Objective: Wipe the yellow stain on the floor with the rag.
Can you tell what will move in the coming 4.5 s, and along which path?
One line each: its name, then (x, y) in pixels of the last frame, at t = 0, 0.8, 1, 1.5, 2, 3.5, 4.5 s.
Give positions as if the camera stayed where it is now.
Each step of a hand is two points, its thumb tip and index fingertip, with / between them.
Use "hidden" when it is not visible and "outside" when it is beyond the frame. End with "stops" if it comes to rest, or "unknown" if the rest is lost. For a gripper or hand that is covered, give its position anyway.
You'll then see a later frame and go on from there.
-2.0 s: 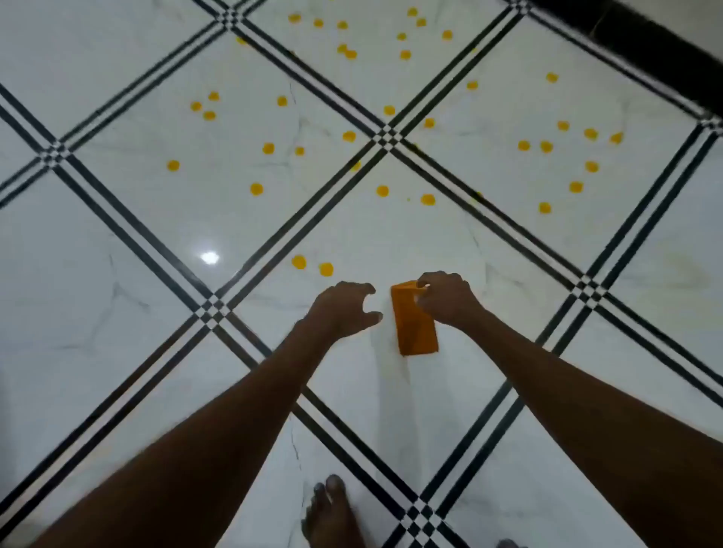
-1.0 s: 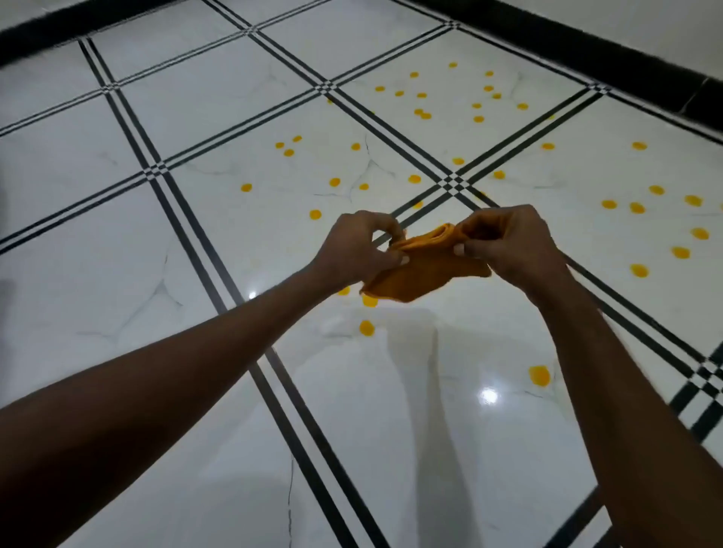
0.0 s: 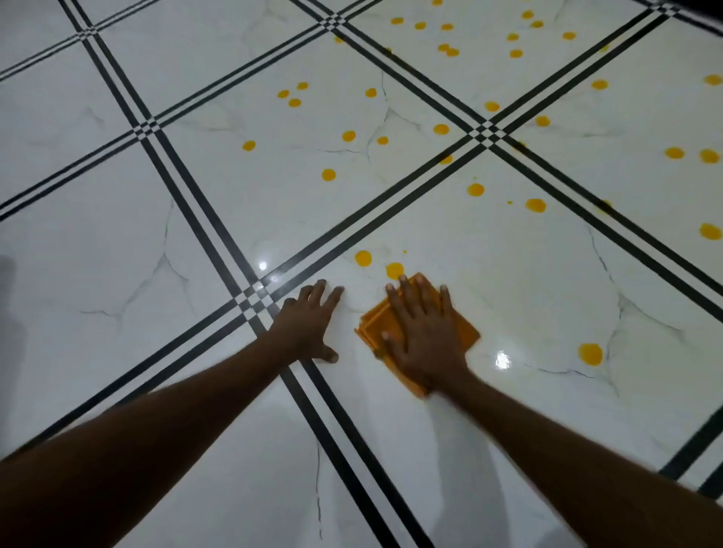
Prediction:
orange rag: (418, 333) (373, 313) (455, 236) (480, 306) (492, 283) (528, 252) (632, 260)
left hand: (336, 357)/(339, 283) (317, 337)/(313, 257) (317, 338)/(313, 254) (321, 335)/(323, 247) (404, 287)/(398, 199) (424, 278)/(412, 195) (487, 289)/(485, 208)
right hand: (388, 327)/(398, 282) (337, 303)/(359, 261) (428, 218)/(462, 200) (451, 287)/(493, 262) (467, 260)/(514, 236) (490, 252)/(506, 207) (603, 240)/(638, 216)

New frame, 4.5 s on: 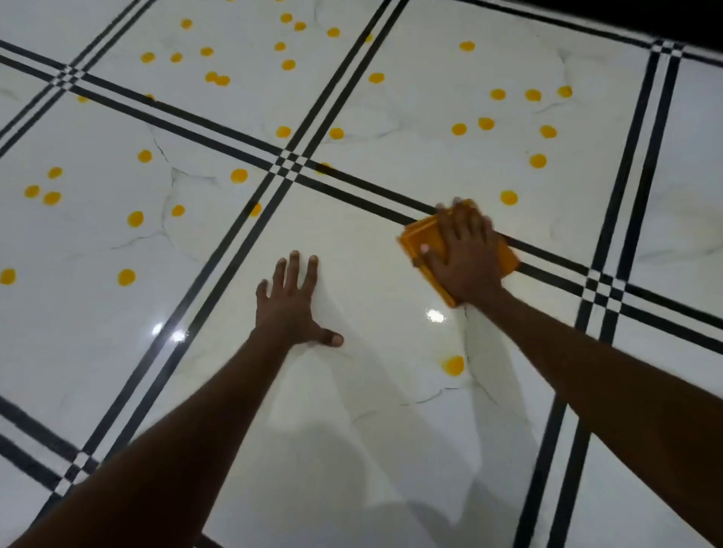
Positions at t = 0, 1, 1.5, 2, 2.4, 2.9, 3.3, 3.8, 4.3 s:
orange rag: (458, 253) (519, 291) (540, 290) (513, 253) (457, 191) (420, 192) (366, 207) (356, 179) (417, 177)
left hand: (342, 340)/(309, 254) (343, 342)/(310, 254) (392, 317)/(378, 229) (394, 312)/(380, 226) (344, 307)/(333, 218) (345, 300)/(277, 235) (298, 310)/(227, 253) (304, 300)/(234, 245) (334, 267)/(286, 206)
right hand: (427, 245)/(447, 207) (487, 269)/(526, 243) (509, 262)/(560, 244) (482, 228)/(528, 204) (423, 179)/(449, 151) (383, 186)/(405, 156) (330, 204)/(345, 168) (318, 176)/(337, 143) (382, 169)/(403, 138)

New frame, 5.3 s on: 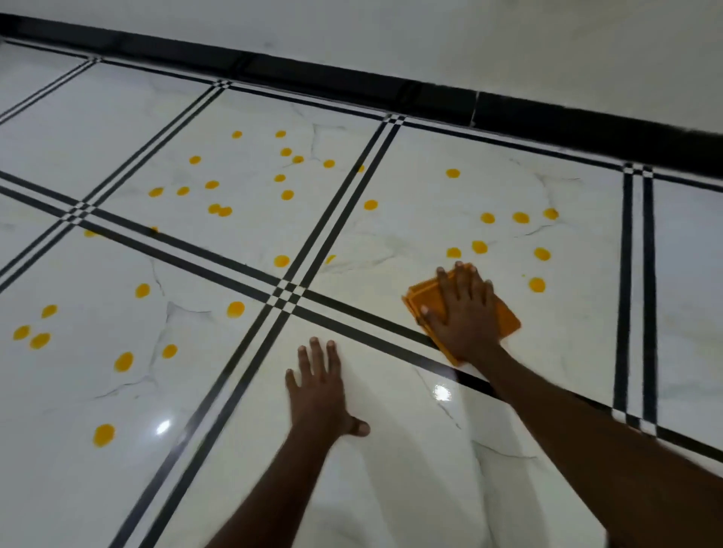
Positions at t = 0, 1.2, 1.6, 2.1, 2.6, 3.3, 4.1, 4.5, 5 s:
orange rag: (461, 315) (465, 291) (483, 310) (489, 282) (532, 275) (519, 263) (549, 220) (511, 250) (498, 218)
left hand: (368, 425)/(326, 339) (394, 336)/(377, 264) (390, 342)/(378, 261) (393, 340)/(385, 254) (428, 313)/(419, 237) (410, 310)/(415, 232) (415, 298)/(411, 222) (414, 275)/(410, 206) (407, 276)/(405, 208)
right hand: (426, 306)/(447, 272) (437, 302)/(444, 272) (464, 320)/(462, 296) (458, 278)/(480, 247) (502, 260)/(540, 244) (491, 254)/(524, 233) (518, 205)/(558, 199) (486, 243)/(507, 227) (469, 212)/(488, 196)

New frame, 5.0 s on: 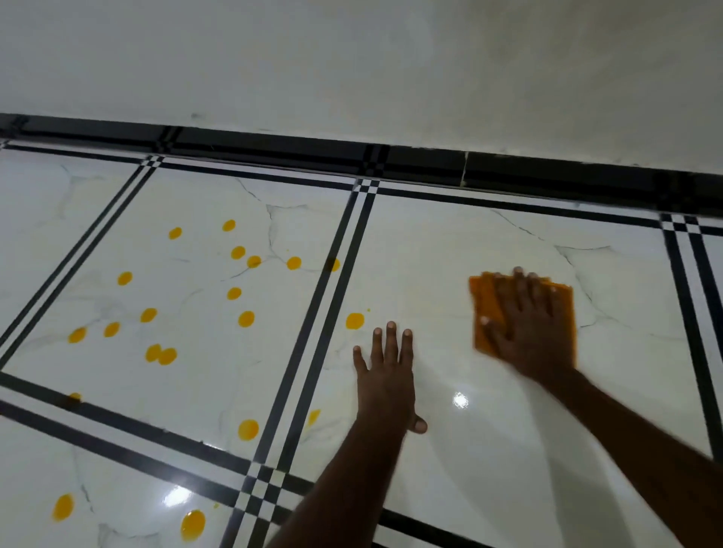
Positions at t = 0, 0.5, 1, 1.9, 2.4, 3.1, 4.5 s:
orange rag: (523, 321) (577, 354) (510, 368) (370, 400) (356, 430) (387, 357) (378, 428)
left hand: (420, 422)/(403, 327) (421, 421)/(404, 326) (401, 499)/(358, 395) (363, 544)/(303, 460) outside/(263, 484) outside/(242, 510) outside/(234, 532)
right hand: (485, 319)/(503, 285) (536, 344)/(554, 312) (473, 367)/(484, 326) (336, 423)/(332, 370) (322, 456)/(314, 399) (347, 368)/(358, 325) (344, 450)/(340, 392)

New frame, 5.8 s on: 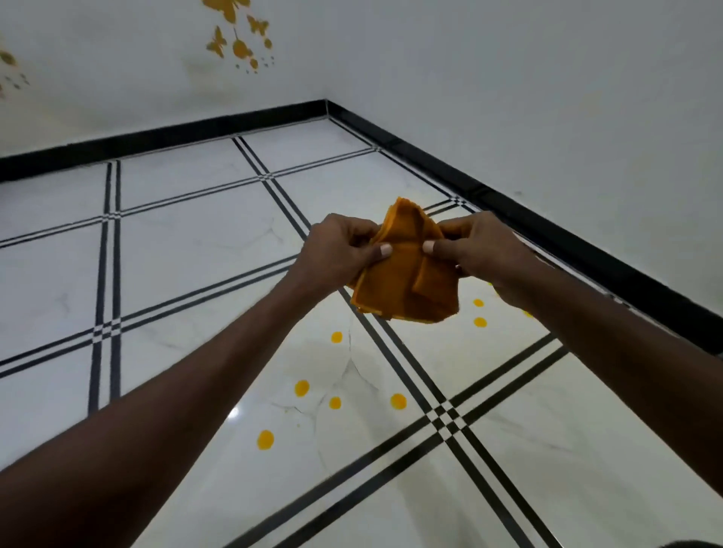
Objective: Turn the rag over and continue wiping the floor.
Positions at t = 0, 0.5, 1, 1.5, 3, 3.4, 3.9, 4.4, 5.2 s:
orange rag: (407, 266) (419, 280) (450, 241) (413, 300) (385, 325) (360, 298) (355, 437) (366, 483) (400, 396)
left hand: (392, 242)/(392, 239) (354, 231)/(360, 267) (452, 231)/(447, 234) (404, 246)/(393, 248) (356, 290)/(350, 283) (316, 280)/(316, 272) (298, 471)/(319, 463) (247, 454)/(241, 410) (245, 482)/(237, 412)
right hand: (423, 242)/(416, 237) (470, 212)/(443, 206) (512, 178)/(485, 179) (427, 279)/(433, 284) (431, 291)/(430, 283) (398, 274)/(396, 267) (391, 493)/(382, 489) (333, 489)/(362, 446) (371, 397)/(398, 372)

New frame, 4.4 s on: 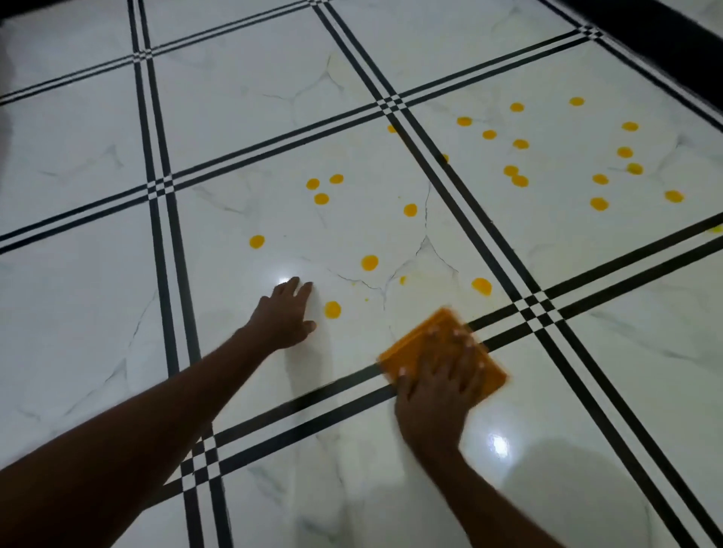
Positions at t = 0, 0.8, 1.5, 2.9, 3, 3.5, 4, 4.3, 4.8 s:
orange rag: (443, 366) (485, 283) (435, 364) (381, 245) (415, 266) (398, 319) (393, 287) (388, 212) (387, 197)
left hand: (315, 323)/(306, 281) (314, 348)/(302, 282) (314, 350)/(303, 281) (293, 360)/(270, 282) (292, 359)/(271, 281) (285, 362)/(269, 290) (289, 336)/(256, 267) (270, 316)/(227, 252) (271, 317)/(226, 253)
right hand: (407, 366)/(440, 330) (451, 281)/(485, 257) (395, 354)/(438, 330) (362, 259)/(368, 228) (388, 271)/(404, 236) (366, 324)/(387, 286) (361, 303)/(374, 268) (360, 221)/(375, 196) (360, 205)/(380, 182)

